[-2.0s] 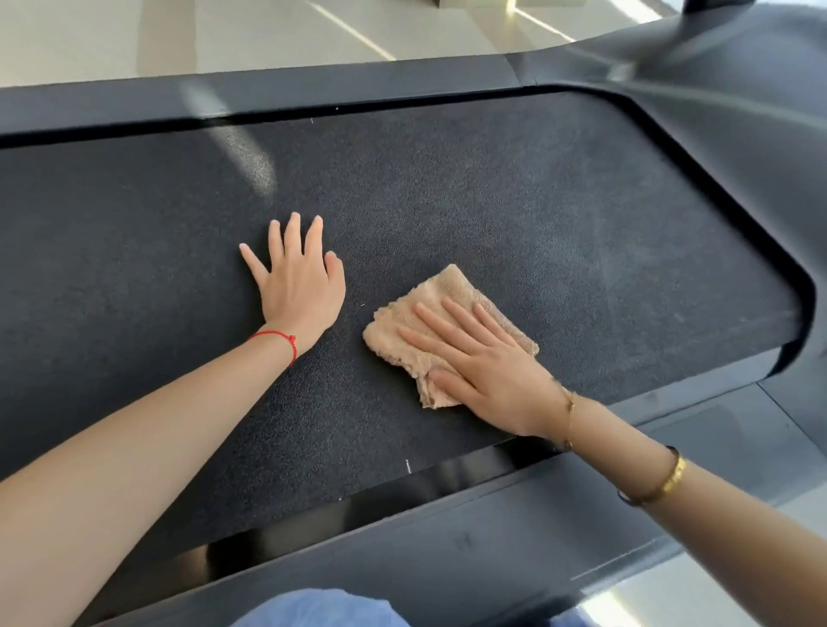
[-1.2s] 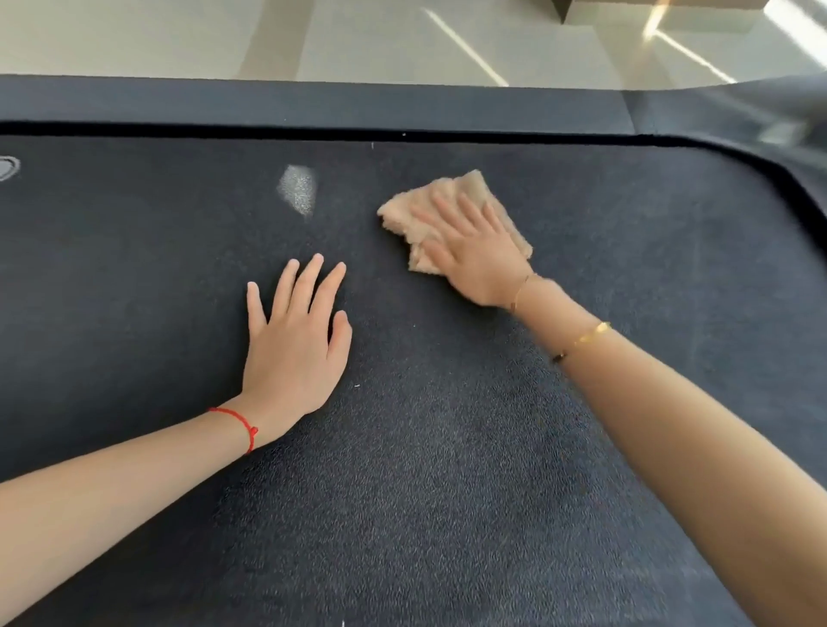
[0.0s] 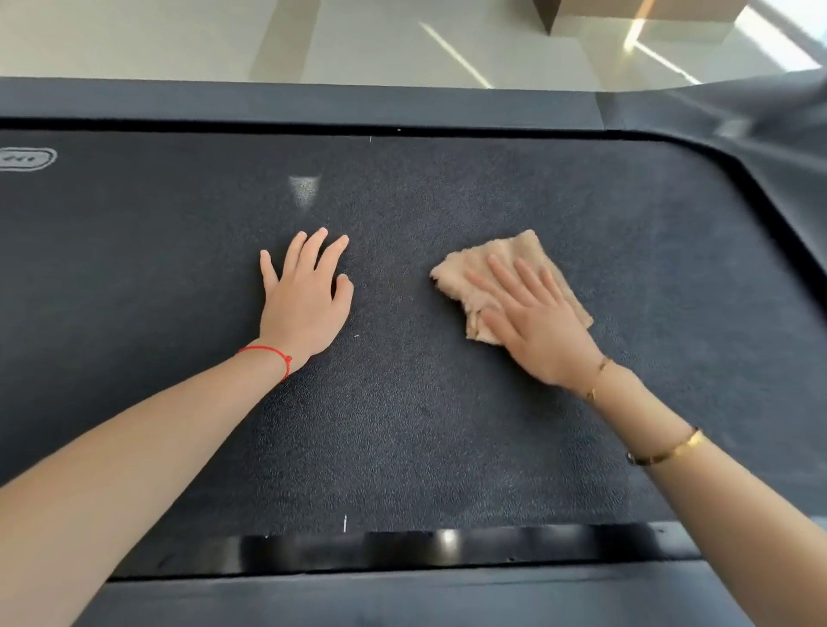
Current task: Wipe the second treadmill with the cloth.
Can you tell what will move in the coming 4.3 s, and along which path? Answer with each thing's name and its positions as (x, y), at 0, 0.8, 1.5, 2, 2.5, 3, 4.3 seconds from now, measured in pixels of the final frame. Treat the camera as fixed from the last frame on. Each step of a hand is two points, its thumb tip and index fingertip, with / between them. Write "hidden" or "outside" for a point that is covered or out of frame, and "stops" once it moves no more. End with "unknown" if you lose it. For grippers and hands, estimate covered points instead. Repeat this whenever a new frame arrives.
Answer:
beige cloth: (510, 288) (613, 364) (622, 351) (614, 237) (546, 187) (533, 171) (685, 421)
left hand: (339, 273)/(339, 236) (379, 289)/(382, 253) (436, 267)/(436, 230) (437, 270)/(430, 232) (440, 268)/(431, 229) (438, 269)/(430, 230) (482, 291)/(467, 250)
right hand: (491, 309)/(480, 270) (570, 365)/(578, 319) (577, 357)/(584, 311) (584, 241)/(584, 211) (526, 195)/(520, 169) (512, 181)/(502, 155) (651, 443)/(646, 385)

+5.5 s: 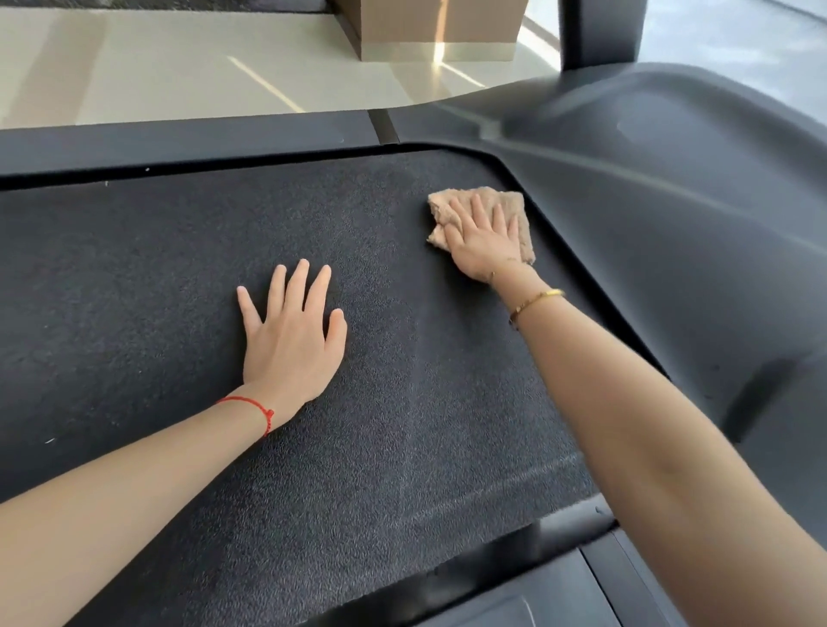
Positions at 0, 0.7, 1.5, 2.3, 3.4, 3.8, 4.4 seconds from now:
beige cloth: (482, 224) (431, 175) (477, 273) (518, 359) (432, 420) (329, 392) (320, 241)
left hand: (333, 309)/(321, 265) (332, 306)/(319, 263) (332, 308)/(320, 265) (330, 309)/(318, 267) (274, 348)/(267, 297) (229, 350)/(217, 301) (227, 353)/(220, 302)
right hand: (450, 224)/(453, 202) (404, 184)/(407, 158) (448, 289)/(442, 253) (494, 379)/(488, 332) (412, 454)/(389, 398) (302, 436)/(278, 383) (290, 261)/(281, 227)

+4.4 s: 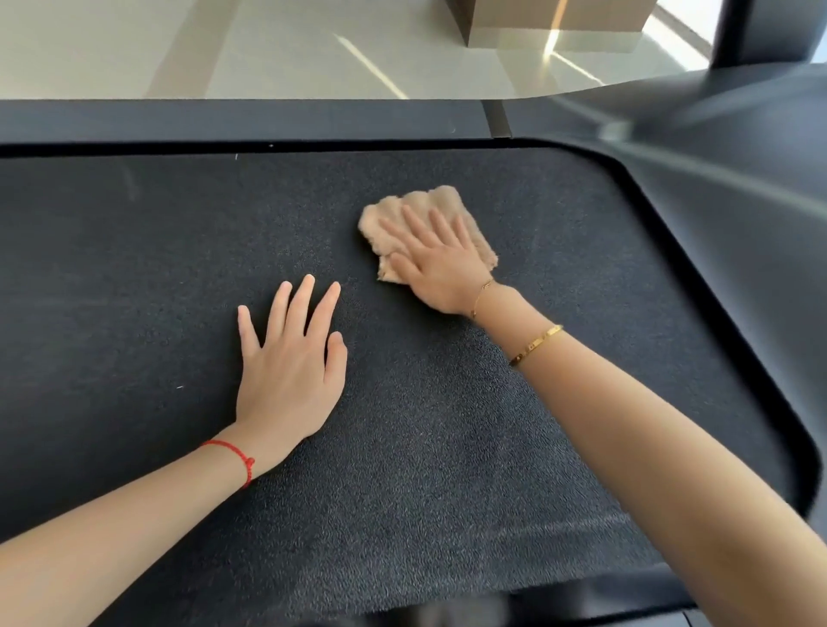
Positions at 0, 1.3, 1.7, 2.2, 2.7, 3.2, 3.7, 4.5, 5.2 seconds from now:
beige cloth: (428, 235) (373, 317) (236, 371) (56, 487) (71, 496) outside outside outside outside
left hand: (332, 335)/(330, 285) (168, 395)/(170, 333) (1, 415)/(12, 351) outside outside outside outside outside outside
right hand: (397, 252)/(391, 217) (340, 332)/(343, 280) (206, 401)/(208, 338) (18, 540)/(10, 465) (26, 537)/(27, 456) outside outside outside outside

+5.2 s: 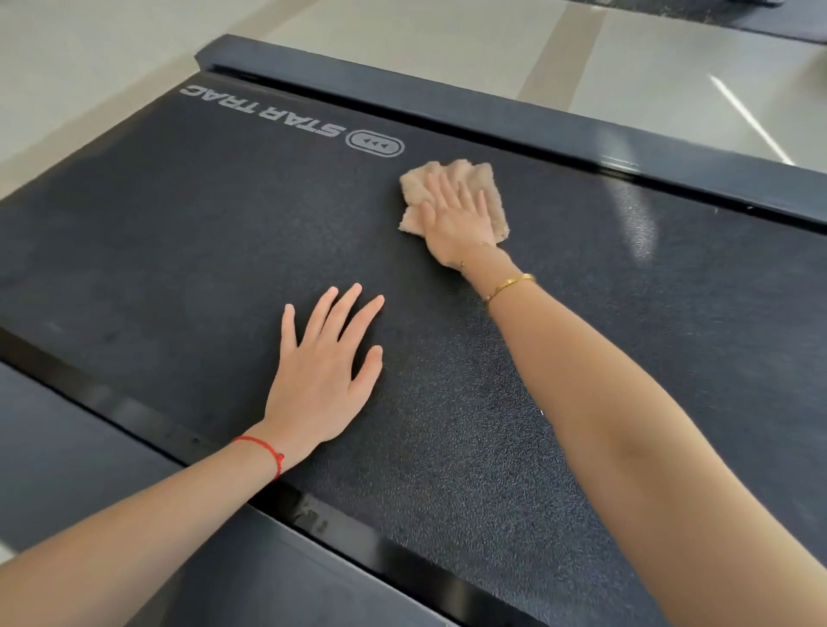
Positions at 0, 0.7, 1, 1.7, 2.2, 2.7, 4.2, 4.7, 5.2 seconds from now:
beige cloth: (454, 200) (471, 300) (360, 307) (275, 252) (283, 341) (259, 390) (199, 164) (92, 293) (76, 222)
left hand: (374, 346)/(375, 296) (292, 357)/(298, 305) (223, 321)/(226, 276) (183, 284)/(194, 243) (180, 287)/(193, 246) (168, 291)/(183, 248) (90, 246)/(98, 211) (12, 263)/(23, 227) outside
right hand: (430, 203)/(438, 173) (443, 317)/(439, 273) (338, 330)/(323, 289) (248, 271)/(246, 232) (252, 359)/(260, 309) (231, 415)/(239, 356) (176, 177)/(177, 147) (73, 327)/(51, 286) (38, 242)/(38, 208)

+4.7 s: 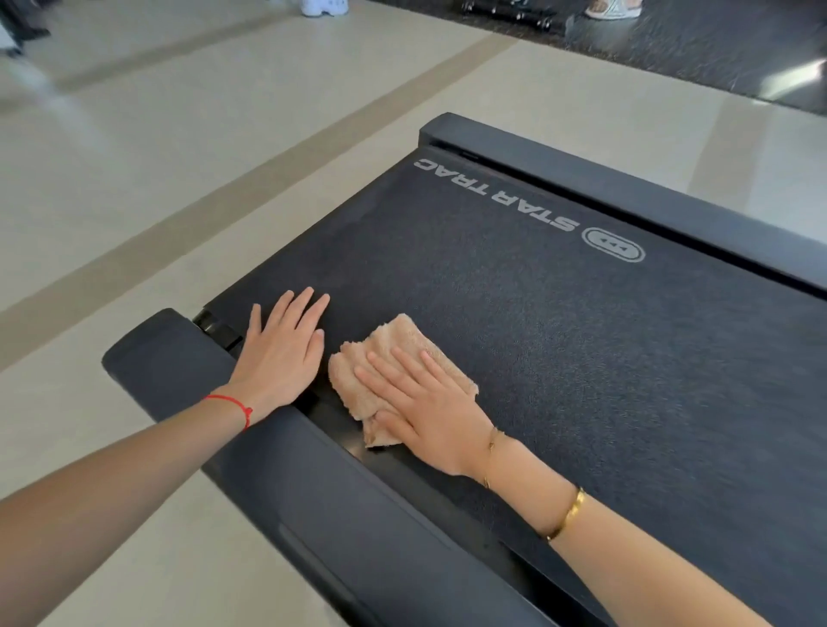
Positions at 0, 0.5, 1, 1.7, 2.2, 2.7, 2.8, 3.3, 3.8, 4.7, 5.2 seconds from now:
beige cloth: (399, 379) (365, 297) (377, 223) (406, 197) (325, 279) (403, 288) (368, 317) (445, 354) (539, 396) (499, 210) (500, 225)
left hand: (316, 330)/(321, 295) (266, 321)/(271, 284) (261, 322)/(263, 284) (264, 325)/(265, 285) (262, 323)/(267, 284) (272, 321)/(277, 279) (285, 312)/(289, 273) (354, 295)/(367, 261) (362, 281)/(372, 251) stops
right hand: (383, 410)/(365, 366) (335, 312)/(333, 279) (357, 230)/(356, 204) (386, 199)/(392, 177) (309, 301)/(301, 268) (378, 300)/(384, 268) (347, 336)/(348, 298) (412, 358)/(428, 321) (504, 391)/(526, 355) (474, 205)/(490, 189) (476, 226)/(490, 204)

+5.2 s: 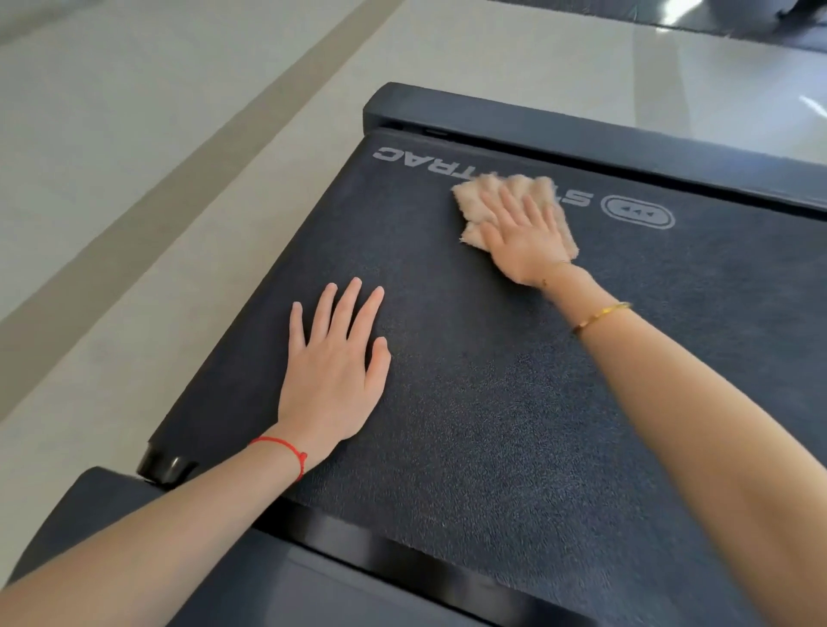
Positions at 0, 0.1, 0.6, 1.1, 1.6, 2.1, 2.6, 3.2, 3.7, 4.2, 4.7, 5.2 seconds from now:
beige cloth: (514, 216) (570, 226) (591, 323) (551, 436) (577, 461) (775, 449) (733, 375) (567, 292) (673, 486) (719, 412) (596, 374) (531, 206)
left hand: (379, 337)/(373, 288) (377, 335)/(372, 288) (379, 336)/(373, 288) (377, 337)/(373, 290) (433, 364)/(421, 309) (517, 386)/(510, 327) (516, 391)/(508, 331) (520, 390)/(508, 331) (516, 389)/(509, 331) (485, 405)/(485, 346) (416, 391)/(422, 336) (418, 392)/(423, 335)
right hand: (488, 223)/(493, 191) (535, 228)/(544, 200) (563, 335)/(564, 290) (522, 464)/(507, 404) (538, 486)/(527, 420) (719, 439)/(737, 389) (693, 374)/(699, 331) (541, 305)/(532, 264) (634, 516)/(619, 446) (668, 409)/(677, 360) (566, 396)/(556, 345) (500, 211)/(505, 185)

